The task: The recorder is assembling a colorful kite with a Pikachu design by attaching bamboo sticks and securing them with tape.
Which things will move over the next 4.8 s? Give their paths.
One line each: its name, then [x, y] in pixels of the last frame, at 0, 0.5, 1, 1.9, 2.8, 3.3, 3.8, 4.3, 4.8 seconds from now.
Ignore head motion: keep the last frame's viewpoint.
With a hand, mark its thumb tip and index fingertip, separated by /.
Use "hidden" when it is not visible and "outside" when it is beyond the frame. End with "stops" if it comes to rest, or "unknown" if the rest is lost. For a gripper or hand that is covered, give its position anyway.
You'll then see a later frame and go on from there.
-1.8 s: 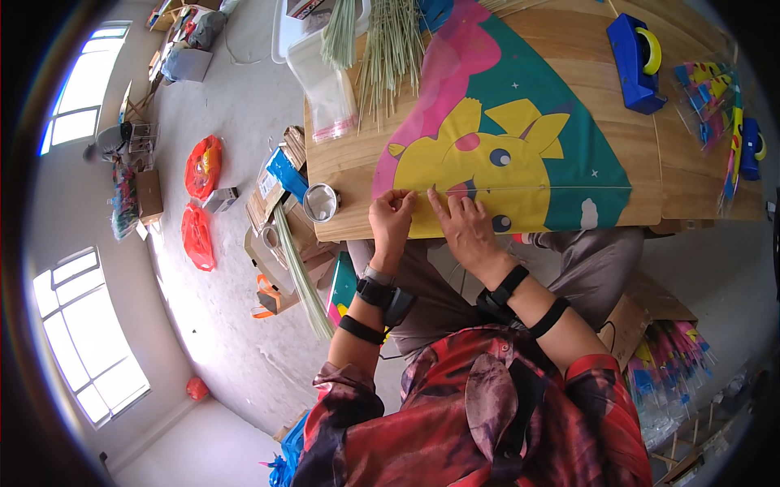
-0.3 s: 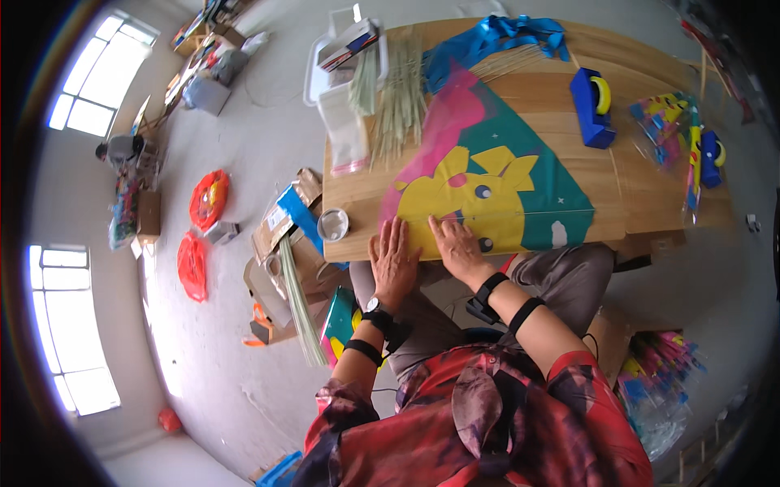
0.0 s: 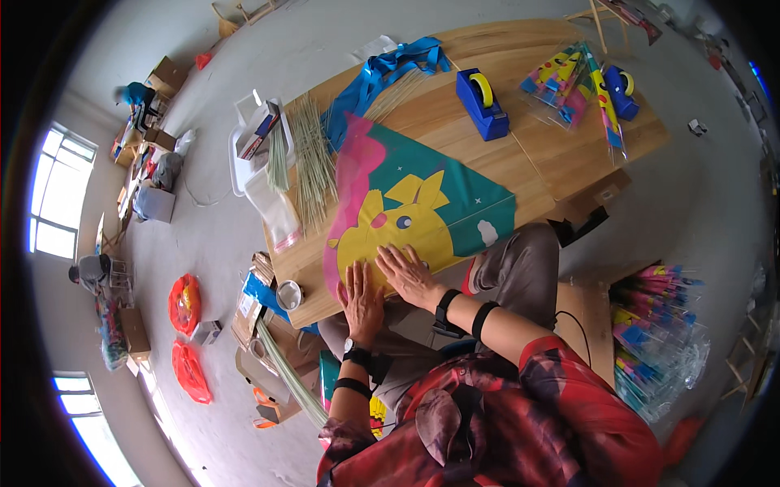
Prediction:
Pikachu kite sheet: [402, 209] [405, 214] [405, 215] [430, 222] [403, 304] [406, 331] [402, 323] [409, 302] [424, 273]
left hand: [381, 290]/[366, 265] [377, 288]/[359, 264] [401, 293]/[380, 261] [471, 212]/[454, 182] [400, 232]/[405, 203] [394, 231]/[397, 192] [397, 223]/[399, 186] [407, 205]/[400, 186] [414, 216]/[412, 198]
right hand: [390, 277]/[380, 254] [495, 218]/[513, 193] [496, 229]/[503, 229] [430, 262]/[434, 249] [409, 203]/[392, 179] [410, 203]/[383, 185] [422, 214]/[388, 205] [390, 176]/[409, 168] [472, 128]/[465, 129]

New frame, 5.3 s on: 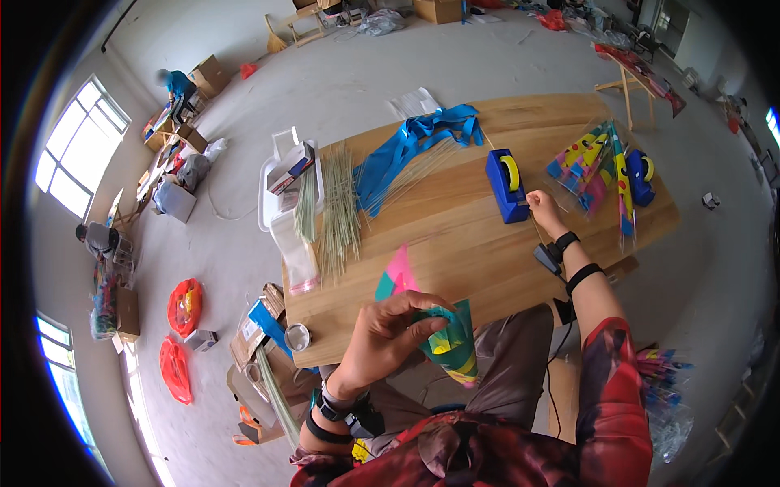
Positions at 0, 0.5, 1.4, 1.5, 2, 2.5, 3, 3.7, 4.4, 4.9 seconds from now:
Pikachu kite sheet: [448, 341] [451, 333] [453, 325] [452, 326] [432, 340] [411, 368] [419, 380] stops
piece of clear tape: hidden hidden [527, 204] [525, 205] [445, 251] [430, 295] [436, 305] [416, 310] hidden hidden
left hand: [441, 325]/[450, 311] [440, 316]/[450, 304] [440, 296]/[446, 283] [438, 295]/[444, 282] [420, 294]/[435, 281] [404, 311]/[409, 298] [408, 323]/[417, 307] [417, 310]/[423, 297] [423, 310]/[431, 294] [425, 314]/[435, 297]
right hand: [528, 196]/[529, 197] [524, 195]/[524, 201] [526, 209]/[526, 212] [525, 212]/[525, 215] [473, 263]/[459, 250] [436, 311]/[432, 282] [451, 323]/[442, 299] [436, 330]/[423, 320] [447, 332]/[432, 321] [454, 326]/[439, 310]

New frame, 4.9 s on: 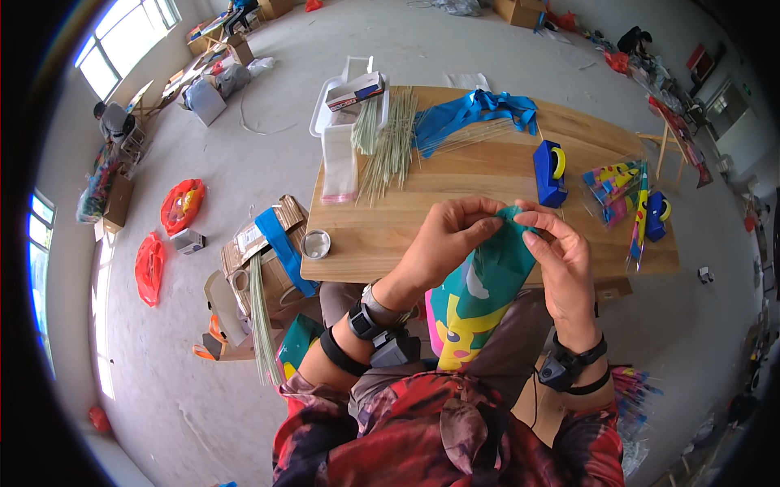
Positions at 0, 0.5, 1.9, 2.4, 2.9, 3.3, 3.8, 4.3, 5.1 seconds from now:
Pikachu kite sheet: [475, 295] [475, 296] [471, 298] [470, 294] [468, 292] [468, 296] [473, 294] [467, 298] [496, 214]
left hand: [499, 223]/[506, 214] [500, 222]/[507, 214] [504, 222]/[502, 219] [499, 215]/[496, 212] [496, 213]/[492, 211] [499, 217]/[497, 212] [507, 225]/[501, 221] [507, 231]/[492, 224] [482, 179]/[492, 138]
right hand: [527, 237]/[518, 219] [528, 236]/[520, 217] [511, 224]/[515, 210] [505, 209]/[511, 196] [512, 194]/[522, 173] [507, 208]/[506, 193] [511, 213]/[516, 209] [511, 218]/[522, 221] [530, 146]/[544, 150]

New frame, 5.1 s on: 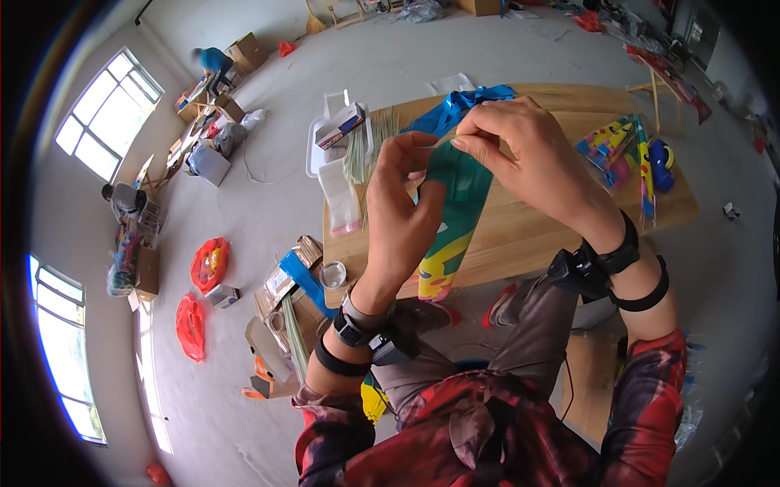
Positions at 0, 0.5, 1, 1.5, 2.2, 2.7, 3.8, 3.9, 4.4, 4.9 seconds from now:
Pikachu kite sheet: [453, 213] [464, 149] [479, 134] [488, 129] [474, 214] [470, 217] stops
left hand: [434, 185]/[434, 146] [425, 149]/[428, 111] [402, 178]/[405, 144] [390, 173]/[393, 161] [411, 268]/[420, 250] [428, 290]/[420, 264] [386, 183]/[385, 186] [383, 184]/[381, 187] [382, 191]/[380, 194] [425, 289]/[422, 290]
right hand: [461, 143]/[477, 141] [495, 79]/[505, 81] [554, 83]/[558, 87] [583, 107]/[578, 108] [569, 250]/[566, 239] [519, 241]/[513, 221] [522, 250]/[515, 229] [521, 249]/[514, 229] [519, 245]/[513, 226] [505, 235]/[506, 218]

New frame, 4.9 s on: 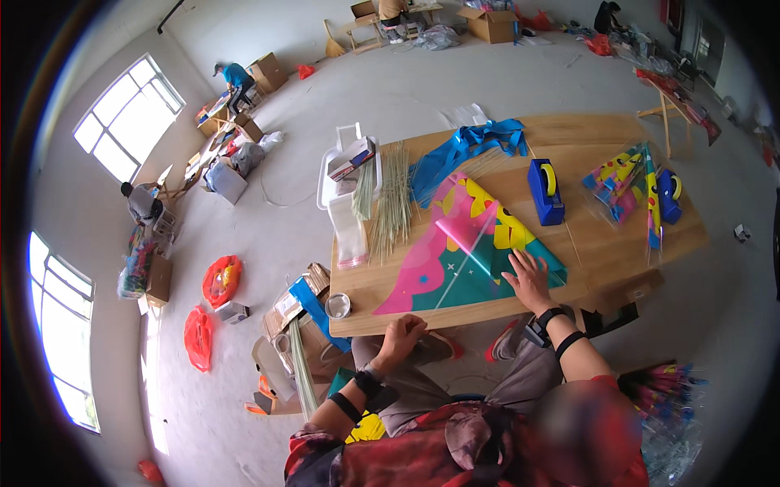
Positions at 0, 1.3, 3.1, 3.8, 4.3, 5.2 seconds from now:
thin bamboo stick: [464, 262] [472, 362] [462, 303] [467, 305] [465, 305] [457, 303]
left hand: [426, 324]/[423, 325] [452, 371]/[455, 366] [440, 313]/[442, 308] [461, 309]/[460, 306] [459, 308]/[460, 305] [455, 305]/[453, 297]
right hand: [507, 274]/[510, 257] [507, 345]/[500, 347] [534, 281]/[535, 270] [532, 309]/[532, 290] [529, 310]/[525, 290] unknown

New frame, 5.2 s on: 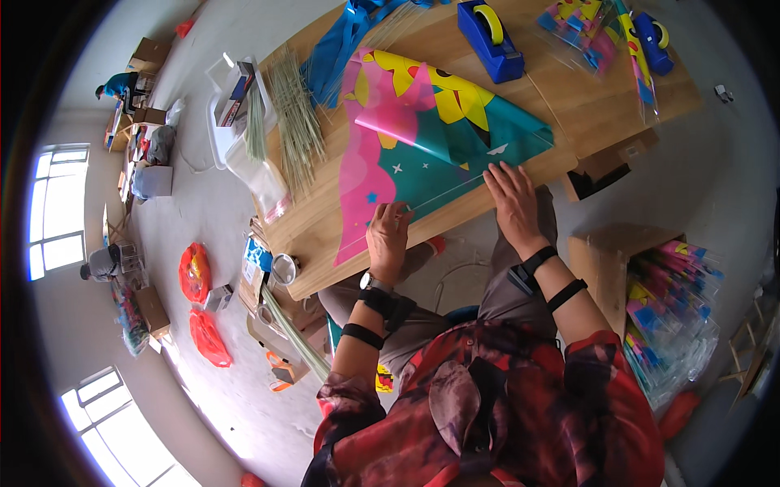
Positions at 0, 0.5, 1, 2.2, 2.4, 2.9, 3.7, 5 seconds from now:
left hand: [409, 214]/[404, 205] [409, 214]/[403, 205] [407, 216]/[396, 202] outside [331, 351]/[317, 337] [365, 266]/[348, 250] stops

